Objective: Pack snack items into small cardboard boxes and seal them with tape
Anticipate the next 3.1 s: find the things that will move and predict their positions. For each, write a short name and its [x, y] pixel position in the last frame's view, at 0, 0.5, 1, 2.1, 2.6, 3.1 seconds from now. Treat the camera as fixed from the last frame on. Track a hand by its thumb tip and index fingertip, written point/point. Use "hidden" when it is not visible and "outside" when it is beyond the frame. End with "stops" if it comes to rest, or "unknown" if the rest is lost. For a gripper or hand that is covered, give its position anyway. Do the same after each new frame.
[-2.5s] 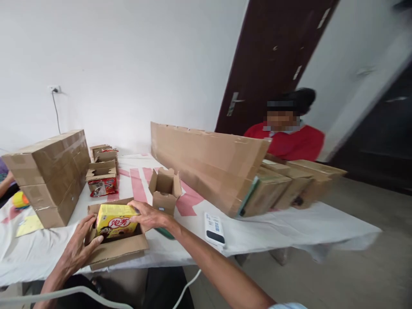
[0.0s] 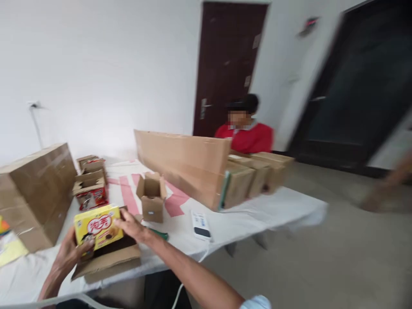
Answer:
yellow snack box: [99, 228] [100, 224] [94, 203] [96, 203] [76, 194] [82, 210]
left hand: [94, 241]/[87, 228] [88, 235]/[88, 218] [90, 216]/[88, 204] [93, 217]/[89, 202] [73, 205]/[70, 199] [78, 219]/[71, 213]
right hand: [107, 223]/[108, 215] [111, 209]/[109, 209] [105, 203]/[106, 194] [104, 204]/[106, 196] [113, 222]/[111, 204] [126, 228]/[116, 216]

